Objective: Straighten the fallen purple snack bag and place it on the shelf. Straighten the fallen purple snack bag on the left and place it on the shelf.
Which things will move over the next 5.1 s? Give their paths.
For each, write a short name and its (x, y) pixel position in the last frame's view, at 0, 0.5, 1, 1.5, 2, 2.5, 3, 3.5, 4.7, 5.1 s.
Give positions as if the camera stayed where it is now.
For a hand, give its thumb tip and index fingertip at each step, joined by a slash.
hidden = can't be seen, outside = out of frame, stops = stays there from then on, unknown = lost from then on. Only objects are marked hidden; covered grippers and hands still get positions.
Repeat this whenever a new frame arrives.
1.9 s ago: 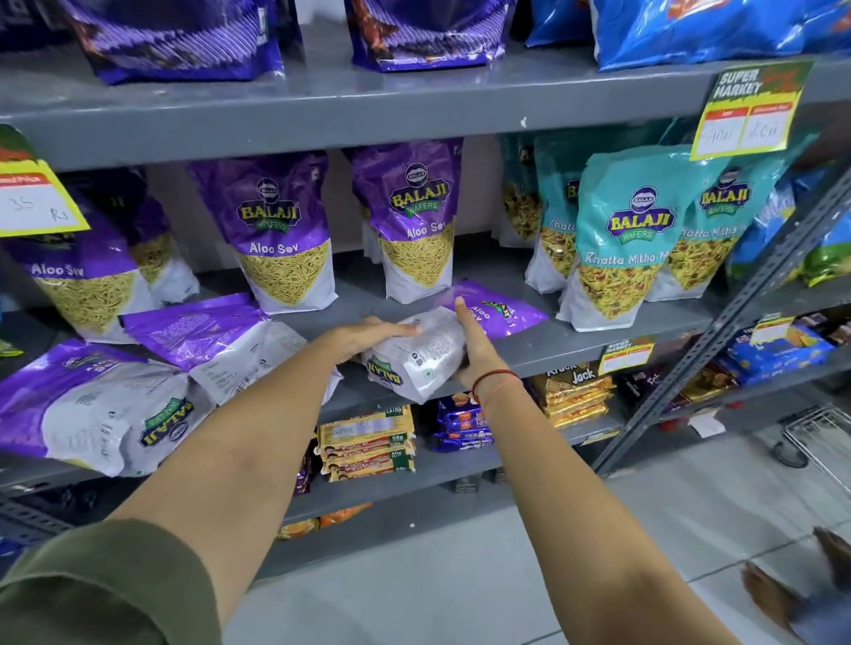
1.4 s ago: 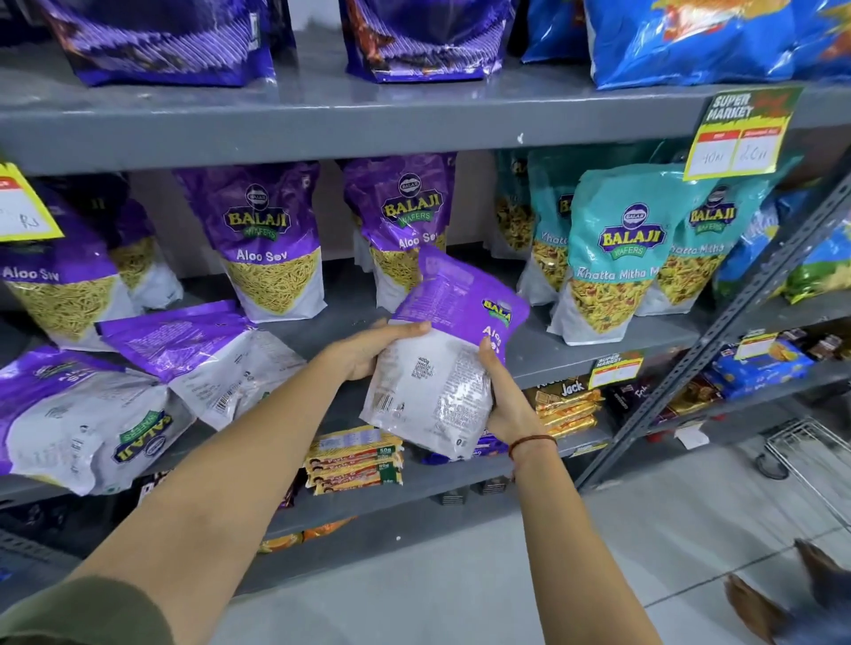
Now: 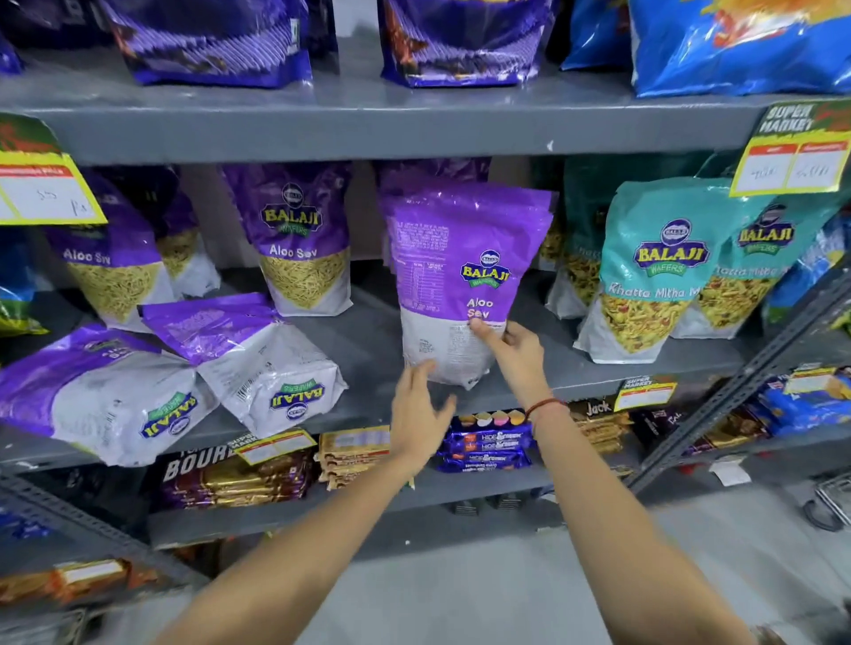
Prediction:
purple Balaji Aloo Sev snack bag: (459, 283) (457, 286) (457, 262) (463, 274) stops
purple Balaji Aloo Sev snack bag: (246, 362) (246, 362) (246, 362) (246, 362) (256, 362) (248, 365) (247, 380) (258, 340) (269, 299) (288, 297)
left hand: (452, 397)/(436, 365) (430, 375)/(424, 348) (438, 342)/(408, 331) (435, 358)/(409, 339) (246, 330)/(212, 334) (270, 360)/(285, 374) (226, 382)/(252, 388) (213, 315)/(247, 319) (229, 355)/(224, 343) (339, 382)/(269, 341)
right hand: (473, 322)/(476, 332) (479, 333)/(505, 312) (479, 332)/(480, 312) (479, 350)/(487, 334) (348, 344)/(365, 375) (294, 312)/(303, 351) (248, 337)/(249, 363) (273, 310)/(275, 325) (305, 273)/(302, 270) (295, 315)/(303, 310)

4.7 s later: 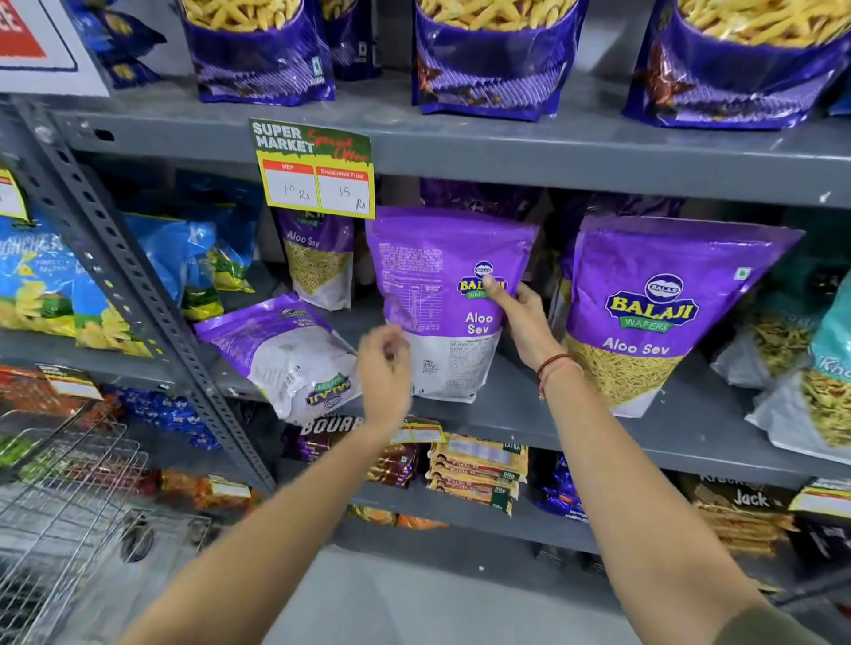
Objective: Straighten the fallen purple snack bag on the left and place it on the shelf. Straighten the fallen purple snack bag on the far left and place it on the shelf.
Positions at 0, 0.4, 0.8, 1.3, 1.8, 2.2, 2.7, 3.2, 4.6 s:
purple Balaji Aloo Sev snack bag: (445, 301) (461, 302) (457, 291) (462, 284) (456, 295) stops
purple Balaji Aloo Sev snack bag: (286, 354) (286, 354) (286, 354) (286, 354) (286, 354) (286, 354) (286, 354) (291, 354) (291, 302)
left hand: (404, 342)/(401, 331) (487, 390)/(430, 337) (412, 357)/(408, 332) (442, 351)/(421, 324) (428, 356)/(424, 328) (397, 266)/(404, 260) (349, 274)/(352, 275) (289, 343)/(236, 374) (208, 245)/(213, 242)
right hand: (481, 283)/(480, 280) (471, 319)/(473, 316) (471, 336)/(497, 319) (470, 342)/(491, 311) (452, 354)/(481, 332) (512, 276)/(498, 275) (507, 334)/(506, 340) (343, 337)/(375, 342) (302, 263)/(308, 246)

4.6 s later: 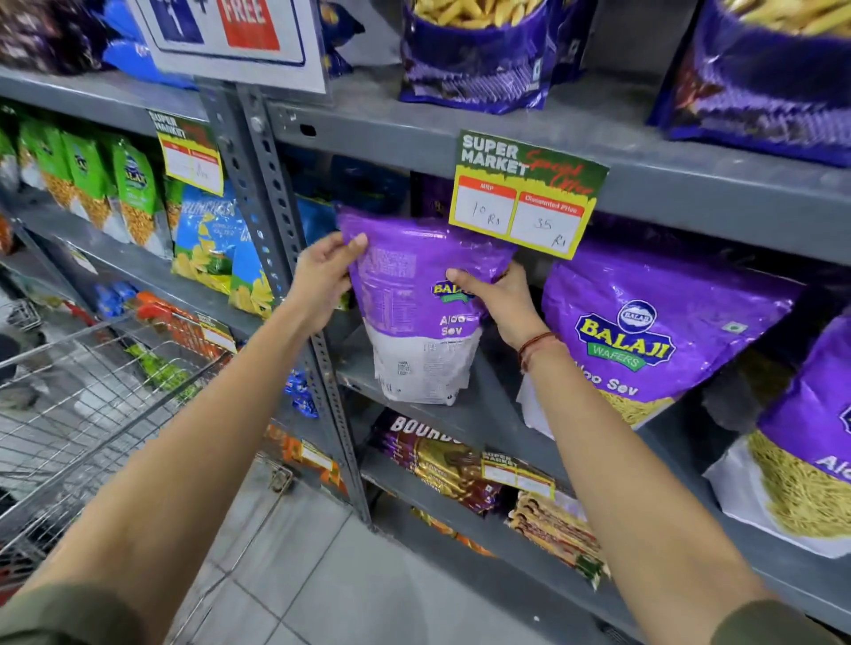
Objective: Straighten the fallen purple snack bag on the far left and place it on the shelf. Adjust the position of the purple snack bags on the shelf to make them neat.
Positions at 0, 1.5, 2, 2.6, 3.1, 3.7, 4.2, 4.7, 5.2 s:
purple Balaji Aloo Sev snack bag: (625, 346) (625, 346) (625, 346) (625, 346) (625, 346) (625, 346) (625, 346) (615, 348) (602, 340)
purple Balaji Aloo Sev snack bag: (419, 306) (419, 286) (418, 279) (407, 284) (402, 281) (407, 283) stops
left hand: (365, 244)/(369, 242) (400, 374)/(387, 340) (393, 346)/(389, 341) (370, 314)/(373, 311) (355, 219)/(365, 227) (364, 312)/(370, 320) (386, 356)/(382, 356) (579, 419)/(542, 360) (590, 444)/(561, 409)
right hand: (449, 277)/(458, 259) (442, 360)/(474, 328) (438, 357)/(450, 343) (432, 344)/(443, 339) (478, 261)/(470, 254) (436, 355)/(438, 346) (471, 396)/(482, 383) (582, 427)/(629, 399) (656, 459)/(696, 455)

